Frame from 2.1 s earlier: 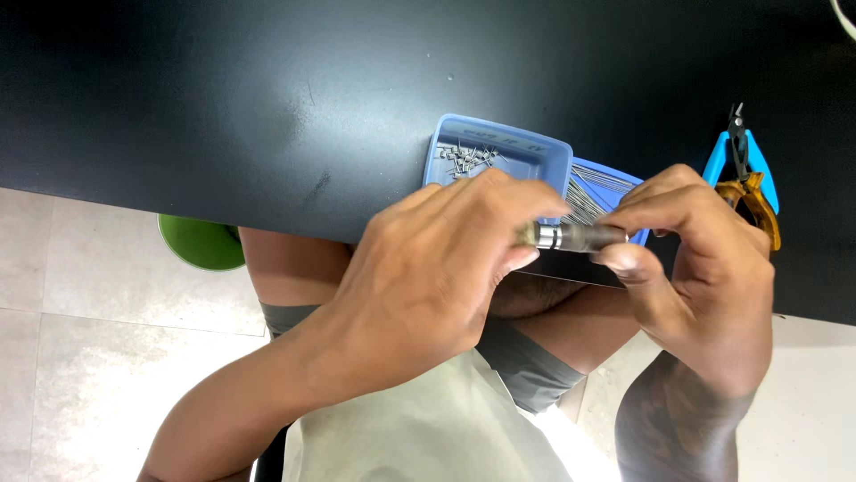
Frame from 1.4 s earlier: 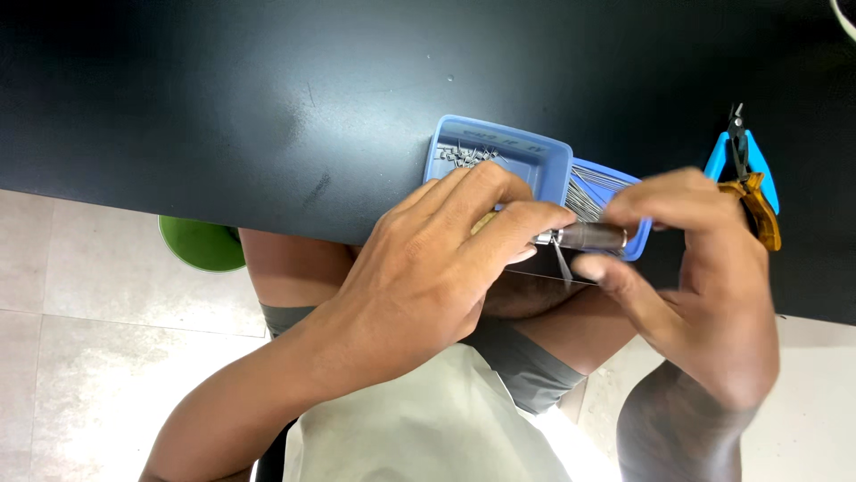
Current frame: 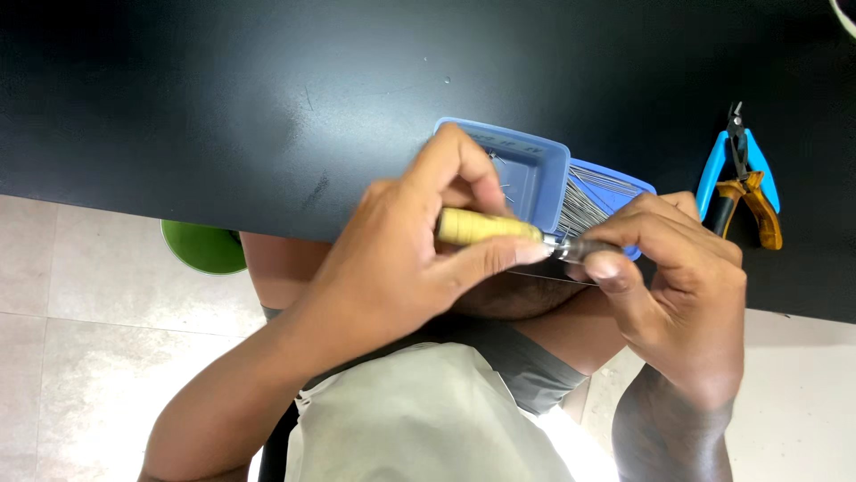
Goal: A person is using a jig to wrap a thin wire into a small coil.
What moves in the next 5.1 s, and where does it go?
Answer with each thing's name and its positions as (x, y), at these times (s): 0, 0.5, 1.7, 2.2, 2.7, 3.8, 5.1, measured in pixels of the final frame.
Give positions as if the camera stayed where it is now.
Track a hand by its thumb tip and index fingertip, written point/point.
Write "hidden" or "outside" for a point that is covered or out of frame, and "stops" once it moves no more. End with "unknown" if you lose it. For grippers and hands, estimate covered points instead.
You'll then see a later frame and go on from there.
yellow-handled coil jig mandrel: (492, 230) (377, 176) (476, 321) (478, 327) (485, 336) (487, 267) (494, 247)
dark cylindrical winding tool: (591, 250) hidden hidden hidden hidden (571, 271) (591, 261)
thin wire piece: hidden hidden (574, 324) (565, 320) (568, 316) (521, 225) (544, 281)
left hand: (538, 247)/(490, 210) (432, 134)/(375, 146) (528, 341)/(533, 338) (527, 351)/(526, 343) (530, 363)/(555, 361) (510, 278)/(531, 251) (502, 244)/(561, 243)
right hand: (588, 258)/(580, 258) (629, 210)/(621, 202) (589, 316)/(588, 320) (562, 325)/(567, 333) (563, 318)/(571, 325) (576, 277)/(606, 277) (615, 271)/(597, 274)

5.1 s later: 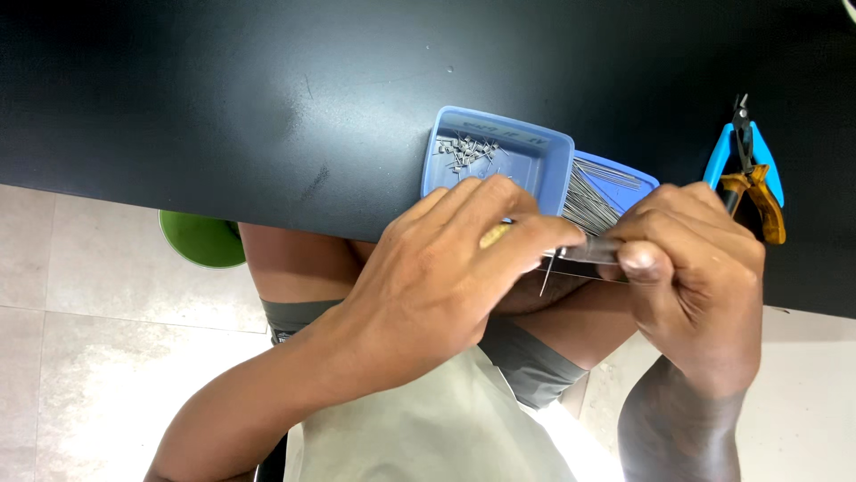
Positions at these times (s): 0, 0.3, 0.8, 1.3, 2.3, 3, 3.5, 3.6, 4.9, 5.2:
yellow-handled coil jig mandrel: (498, 236) (534, 244) (542, 244) (536, 245) (418, 202) (506, 303) (491, 322) (495, 326) (502, 262) (515, 262)
dark cylindrical winding tool: (597, 250) (598, 245) (598, 246) (600, 247) hidden (708, 242) hidden hidden (598, 268) (598, 268)
thin wire piece: (548, 270) (566, 244) (567, 244) (565, 246) hidden hidden hidden hidden hidden hidden
thin wire piece: hidden hidden hidden hidden hidden (610, 271) (578, 330) (573, 337) (543, 209) (563, 235)
left hand: (506, 233)/(566, 232) (531, 242)/(555, 236) (514, 237)/(556, 232) (522, 238)/(546, 238) (464, 168)/(416, 179) (540, 326)/(556, 321) (549, 348)/(551, 341) (549, 356)/(552, 346) (526, 271)/(550, 255) (539, 274)/(559, 254)
right hand: (622, 260)/(602, 265) (614, 258)/(616, 238) (614, 254)/(614, 238) (578, 257)/(592, 239) (603, 213)/(621, 202) (634, 274)/(634, 277) (586, 332)/(577, 324) (586, 334)/(576, 326) (586, 295)/(644, 260) (606, 290)/(632, 256)

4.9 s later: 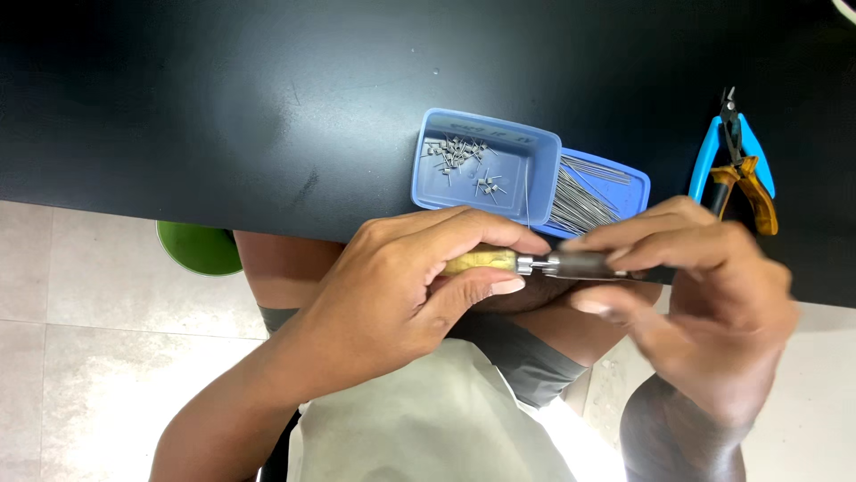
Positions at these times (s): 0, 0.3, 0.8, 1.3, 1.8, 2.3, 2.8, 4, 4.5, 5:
yellow-handled coil jig mandrel: (488, 261) (501, 261) (512, 254) (527, 252) (534, 252) (541, 254) (523, 251) (443, 264) (492, 310) (484, 321)
thin wire piece: (527, 208) (547, 233) (552, 254) (561, 254) (562, 251) (559, 257) (556, 253) hidden hidden hidden
thin wire piece: hidden hidden hidden hidden hidden hidden hidden hidden (585, 314) (549, 337)
left hand: (512, 270)/(537, 253) (524, 272)/(544, 252) (521, 257)/(534, 238) (527, 251)/(554, 245) (530, 242)/(554, 236) (516, 244)/(556, 239) (528, 247)/(535, 250) (494, 261)/(468, 247) (527, 334)/(545, 325) (528, 346)/(533, 333)
right hand: (575, 292)/(631, 255) (595, 287)/(620, 252) (598, 277)/(614, 245) (606, 270)/(617, 245) (616, 257)/(613, 249) (616, 261)/(607, 262) (578, 267)/(586, 247) (601, 209)/(613, 208) (617, 293)/(616, 299) (561, 329)/(553, 327)

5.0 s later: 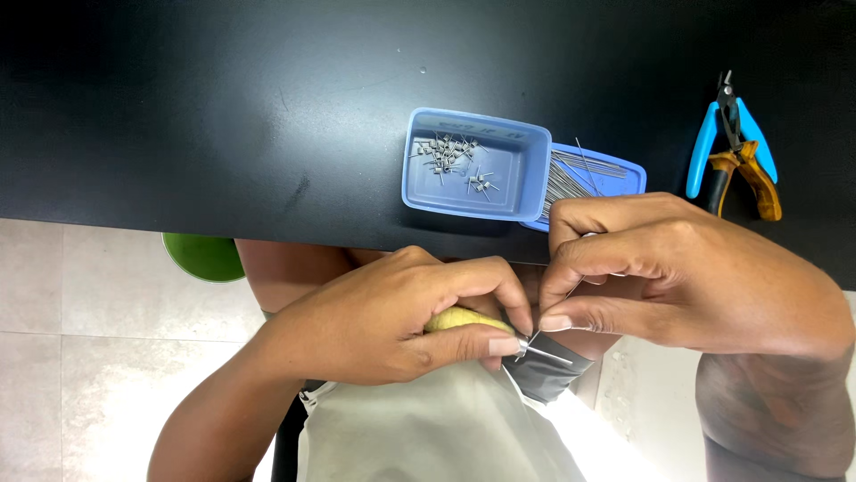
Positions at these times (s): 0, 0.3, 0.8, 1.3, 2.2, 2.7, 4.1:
yellow-handled coil jig mandrel: (471, 320) (476, 331) (448, 265) (449, 264) (495, 252) (504, 249) (464, 238)
dark cylindrical winding tool: hidden hidden (615, 263) (585, 262) (549, 250) (559, 246) (570, 246)
thin wire piece: (538, 333) (553, 306) (496, 199) (495, 201) (512, 249) (535, 279) (530, 259)
left hand: (514, 344)/(521, 331) (514, 357)/(530, 344) (474, 270)/(502, 261) (474, 273)/(505, 256) (477, 246)/(500, 242) (456, 251)/(519, 233) (477, 243)/(532, 229)
right hand: (550, 325)/(543, 323) (551, 321)/(546, 325) (599, 276)/(614, 243) (575, 276)/(608, 246) (562, 275)/(578, 249) (566, 262)/(585, 248) (565, 280)/(568, 220)

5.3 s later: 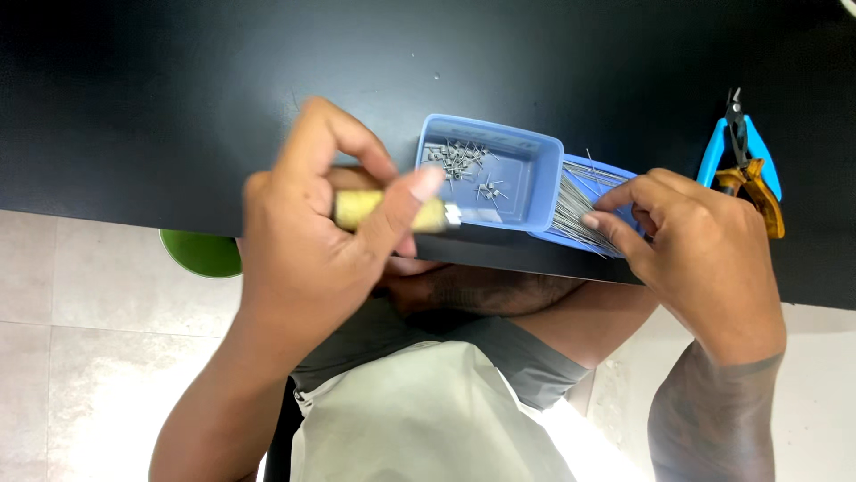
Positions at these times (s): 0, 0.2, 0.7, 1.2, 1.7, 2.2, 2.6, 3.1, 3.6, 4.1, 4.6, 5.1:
yellow-handled coil jig mandrel: (388, 212) (430, 258) (475, 311) (471, 328) (471, 348) (454, 264) (462, 269) (503, 269) (488, 256) (477, 248) stops
dark cylindrical winding tool: hidden hidden (686, 242) (662, 251) (638, 260) (614, 269) (590, 265) (576, 265) (580, 263) (582, 262) stops
thin wire piece: hidden hidden (592, 281) (556, 325) (569, 311) (500, 190) (508, 203) (539, 266) (537, 308) (538, 297) (546, 283) (544, 271)
left hand: (430, 164)/(376, 177) (465, 233)/(431, 225) (505, 334)/(525, 318) (517, 351)/(524, 341) (519, 375)/(552, 366) (482, 271)/(512, 253) (481, 279)/(519, 259) (510, 270)/(527, 255) (483, 262)/(548, 252) (484, 255)/(551, 245) (478, 249)/(550, 242) (488, 249)/(550, 236)
right hand: (589, 218)/(607, 204) (601, 212)/(608, 214) (619, 271)/(626, 278) (564, 318)/(564, 328) (557, 325)/(565, 331) (585, 291)/(604, 235) (575, 298)/(635, 254) (596, 276)/(588, 265) (598, 281)/(592, 270) (595, 285)/(602, 260) (592, 286)/(601, 256) (576, 289)/(582, 234)

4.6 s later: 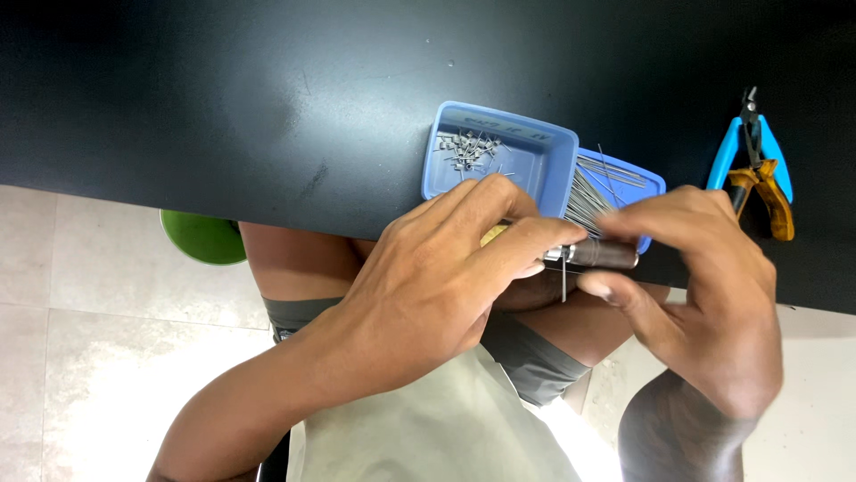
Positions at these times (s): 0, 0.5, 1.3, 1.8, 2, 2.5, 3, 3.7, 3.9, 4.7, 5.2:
yellow-handled coil jig mandrel: (498, 234) (496, 233) (398, 170) (439, 240) (459, 261) (497, 290) (485, 313) (494, 334) (495, 336) (479, 255) (517, 252)
dark cylindrical winding tool: (603, 253) (602, 250) (718, 203) (716, 207) (716, 208) (714, 212) hidden hidden hidden (616, 260) (596, 255)
thin wire piece: (564, 273) (562, 261) (531, 191) (515, 153) stops
thin wire piece: hidden hidden hidden hidden (598, 167) (625, 210) (569, 312) (590, 292) (585, 299) (529, 192) (553, 314)
left hand: (495, 237)/(571, 231) (506, 238)/(571, 225) (466, 153)/(417, 152) (490, 218)/(449, 208) (509, 248)/(480, 230) (523, 310)/(543, 293) (533, 334)/(541, 327) (532, 366)/(559, 356) (537, 363)/(566, 362) (501, 267)/(534, 248) (535, 263)/(545, 243)
right hand: (609, 278)/(619, 249) (594, 281)/(600, 226) (669, 196)/(673, 168) (614, 197)/(629, 184) (618, 188)/(627, 188) (654, 230)/(658, 239) (574, 311)/(574, 315) (572, 324)/(566, 327) (575, 321)/(553, 306) (587, 285)/(650, 250) (605, 276)/(613, 246)

